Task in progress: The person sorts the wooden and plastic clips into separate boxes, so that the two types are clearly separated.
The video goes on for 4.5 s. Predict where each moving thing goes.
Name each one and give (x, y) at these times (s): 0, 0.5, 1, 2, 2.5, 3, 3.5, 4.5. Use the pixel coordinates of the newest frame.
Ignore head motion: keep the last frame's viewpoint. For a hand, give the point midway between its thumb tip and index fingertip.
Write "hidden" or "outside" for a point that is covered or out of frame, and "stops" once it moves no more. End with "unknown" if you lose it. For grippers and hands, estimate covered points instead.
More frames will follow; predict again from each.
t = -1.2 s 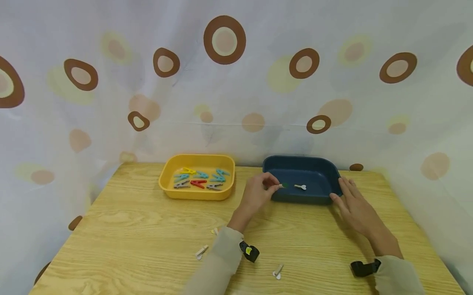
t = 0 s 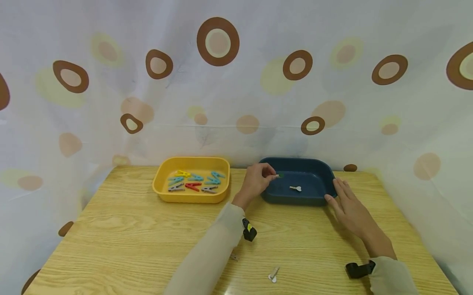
wooden clip with green heart: (279, 176) (278, 176) (275, 191) stops
left hand: (280, 175) (279, 175) (278, 175) (280, 187) (278, 207) (278, 232) (279, 256) (278, 268)

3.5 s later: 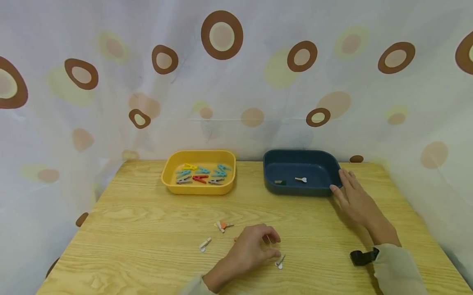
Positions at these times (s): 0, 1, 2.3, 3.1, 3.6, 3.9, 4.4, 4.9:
wooden clip with white heart: (280, 262) (283, 261) (280, 203) (280, 180) (280, 166) (280, 164) (282, 162) (283, 177)
left hand: (284, 245) (284, 257) (282, 201) unknown

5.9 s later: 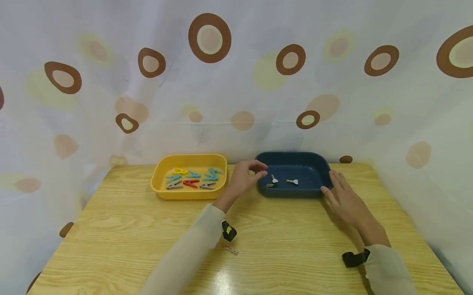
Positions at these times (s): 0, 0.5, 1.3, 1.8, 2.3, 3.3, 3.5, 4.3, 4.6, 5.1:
wooden clip with white heart: hidden hidden (196, 251) (196, 251) (196, 251) (197, 250) (198, 250) (206, 226) (210, 217) (219, 205)
left hand: (272, 169) (265, 175) (246, 193) (229, 207) (216, 227) (206, 246) (207, 246) (213, 223) (218, 215) (226, 204)

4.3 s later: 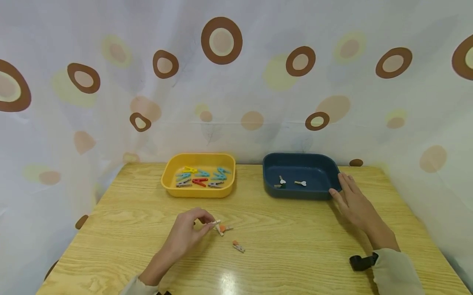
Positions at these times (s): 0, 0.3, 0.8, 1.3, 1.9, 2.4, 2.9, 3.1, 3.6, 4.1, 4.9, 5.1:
wooden clip with white heart: (214, 223) (219, 214) (228, 203) (240, 195) (259, 181) (275, 175) (285, 169) (286, 169) (294, 166) (296, 165) (290, 179) (290, 179)
left hand: (221, 221) (226, 213) (234, 203) (245, 193) (264, 181) (279, 175) (287, 169) (289, 168) (295, 164) (298, 162) stops

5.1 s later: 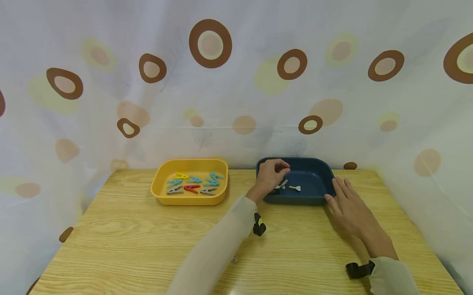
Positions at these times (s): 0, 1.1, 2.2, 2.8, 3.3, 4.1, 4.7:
left hand: (294, 168) (270, 181) (236, 203) (218, 216) (217, 227) (217, 234) (216, 228)

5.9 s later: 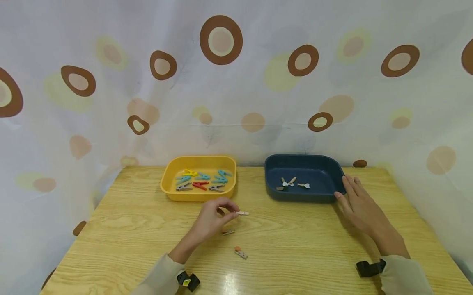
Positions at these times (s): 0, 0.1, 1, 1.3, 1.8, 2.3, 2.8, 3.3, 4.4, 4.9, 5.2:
wooden clip with pale yellow heart: (242, 213) (246, 212) (277, 187) (287, 181) (299, 177) (309, 173) (312, 171) (314, 170) (308, 175) stops
left hand: (244, 210) (248, 209) (278, 184) (287, 179) (299, 175) (310, 171) (312, 168) (315, 167) (308, 168) (295, 176) (288, 182)

